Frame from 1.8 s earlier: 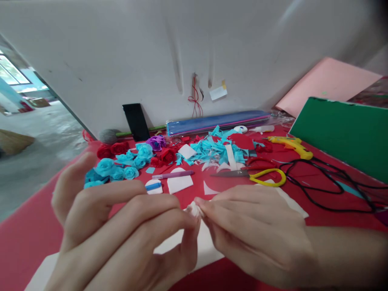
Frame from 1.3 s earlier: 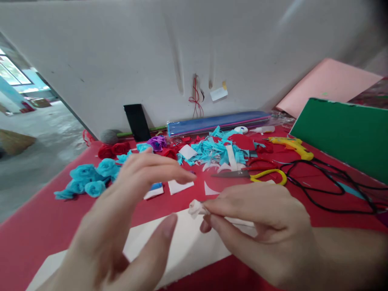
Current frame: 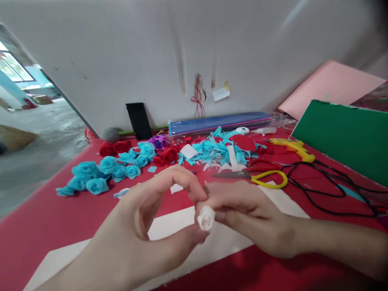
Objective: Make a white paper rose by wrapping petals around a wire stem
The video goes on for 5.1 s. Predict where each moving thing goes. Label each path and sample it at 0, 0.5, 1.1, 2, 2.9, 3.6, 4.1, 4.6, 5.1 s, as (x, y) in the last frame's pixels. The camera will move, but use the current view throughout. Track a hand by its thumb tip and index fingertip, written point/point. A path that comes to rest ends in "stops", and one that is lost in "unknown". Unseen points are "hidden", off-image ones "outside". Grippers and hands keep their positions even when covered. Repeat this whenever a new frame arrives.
white paper rose on wire stem: (206, 218) (209, 209) (206, 226) (203, 240) (189, 200) hidden hidden hidden hidden
left hand: (201, 221)/(202, 202) (200, 206)/(211, 219) (199, 207)/(205, 231) (203, 209)/(212, 241) (90, 175)/(97, 174) (118, 199)/(121, 190) (119, 198)/(123, 188) (118, 201)/(121, 193) (117, 196)/(118, 189)
right hand: (207, 211)/(204, 235) (206, 205)/(216, 232) (211, 219)/(222, 240) (210, 227)/(217, 253) (194, 199)/(204, 217) (153, 185)/(154, 192) (135, 195)/(136, 187) (138, 194)/(139, 187) unknown

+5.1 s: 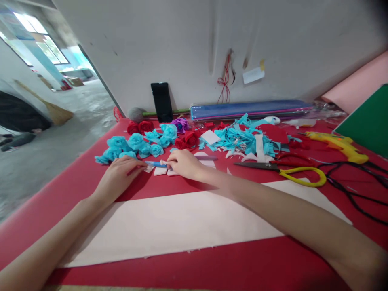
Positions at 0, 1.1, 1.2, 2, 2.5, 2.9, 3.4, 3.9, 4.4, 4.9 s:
white paper rose on wire stem: hidden hidden hidden hidden hidden (153, 153) (250, 183) hidden (285, 191) (255, 189)
white paper petal: (148, 169) (149, 169) (149, 169) (149, 169) (144, 163) (132, 153) (176, 187) (222, 171) (233, 175) (238, 179)
left hand: (145, 169)/(146, 163) (144, 165)/(144, 160) (144, 166)/(144, 160) (147, 166)/(146, 157) (147, 164)/(146, 155) (132, 152)/(134, 147) (169, 180)/(169, 178) (243, 162)/(246, 141) (254, 165)/(260, 148) (239, 172)/(273, 180)

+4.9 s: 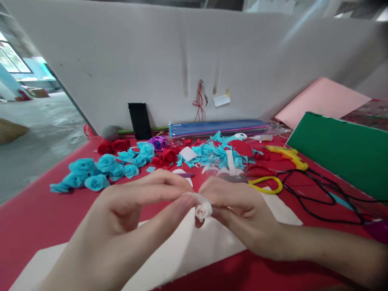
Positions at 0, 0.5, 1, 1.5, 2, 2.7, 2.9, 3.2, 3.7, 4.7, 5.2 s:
white paper rose on wire stem: (203, 212) (197, 200) (194, 199) (194, 199) (198, 192) (197, 199) (197, 199) (197, 201) (203, 200) (201, 204) (204, 203)
white paper petal: (198, 200) (196, 192) (192, 192) (193, 193) (195, 199) (200, 204) (201, 204) (203, 204) (207, 202) (207, 207) (207, 208)
left hand: (186, 199)/(204, 206) (193, 193)/(207, 206) (192, 206)/(204, 199) (200, 204)/(208, 204) (198, 208)/(215, 198) (202, 208)/(207, 221) (203, 210)/(207, 211) (200, 209)/(204, 212) (204, 208)/(213, 211) (177, 206)/(196, 219) unknown
right hand: (203, 204)/(199, 230) (202, 200)/(196, 221) (201, 198)/(200, 207) (201, 198)/(200, 205) (202, 195)/(202, 212) (202, 204)/(199, 222) (205, 204)/(207, 219) (203, 220)/(209, 221) (212, 216)/(221, 225) (209, 215)/(218, 220) (214, 213)/(225, 215)

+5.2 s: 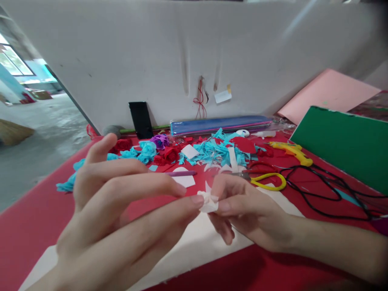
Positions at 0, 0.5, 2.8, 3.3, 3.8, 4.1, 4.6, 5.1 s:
white paper rose on wire stem: (207, 200) (210, 215) (204, 204) (201, 202) (202, 198) (202, 198) (196, 197) (197, 196)
white paper petal: (209, 206) (208, 226) (207, 219) (205, 214) (208, 211) (206, 211) (199, 204) (199, 204)
right hand: (217, 211)/(228, 213) (216, 218)/(213, 219) (206, 218)/(204, 230) (205, 211)/(201, 220) (206, 209)/(205, 217) (206, 210)/(204, 219) (200, 203)/(198, 216) (201, 203)/(200, 221)

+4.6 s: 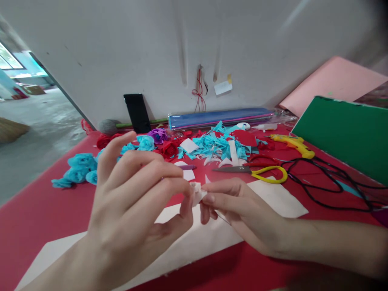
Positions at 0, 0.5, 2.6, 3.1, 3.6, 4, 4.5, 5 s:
white paper rose on wire stem: (196, 191) (196, 190) (208, 201) (203, 209) (203, 208) (200, 208) (208, 214) (202, 212)
white paper petal: (198, 198) (199, 199) (216, 217) (211, 223) (209, 223) (207, 221) (207, 227) (200, 221)
right hand: (200, 197)/(198, 211) (201, 197)/(200, 216) (203, 214)/(204, 241) (201, 222)/(200, 240) (203, 217)/(199, 238) (203, 217)/(201, 236) (207, 210)/(206, 224) (218, 205)/(209, 216)

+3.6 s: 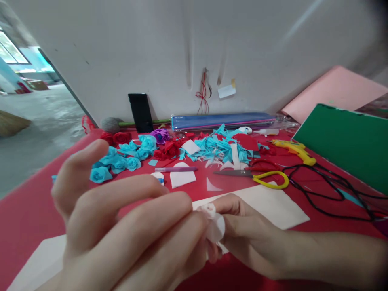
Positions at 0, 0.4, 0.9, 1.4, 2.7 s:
white paper rose on wire stem: (209, 211) (207, 211) (215, 217) (210, 214) (203, 195)
white paper petal: (216, 226) (214, 224) (215, 230) (209, 223) (207, 201)
left hand: (171, 241)/(172, 233) (195, 206)/(203, 189) (205, 207)/(205, 195) (213, 212)/(209, 216) (214, 195)/(205, 187)
right hand: (210, 220)/(206, 241) (211, 219)/(208, 240) (215, 213)/(214, 227) (227, 208)/(218, 219) (224, 193)/(221, 210)

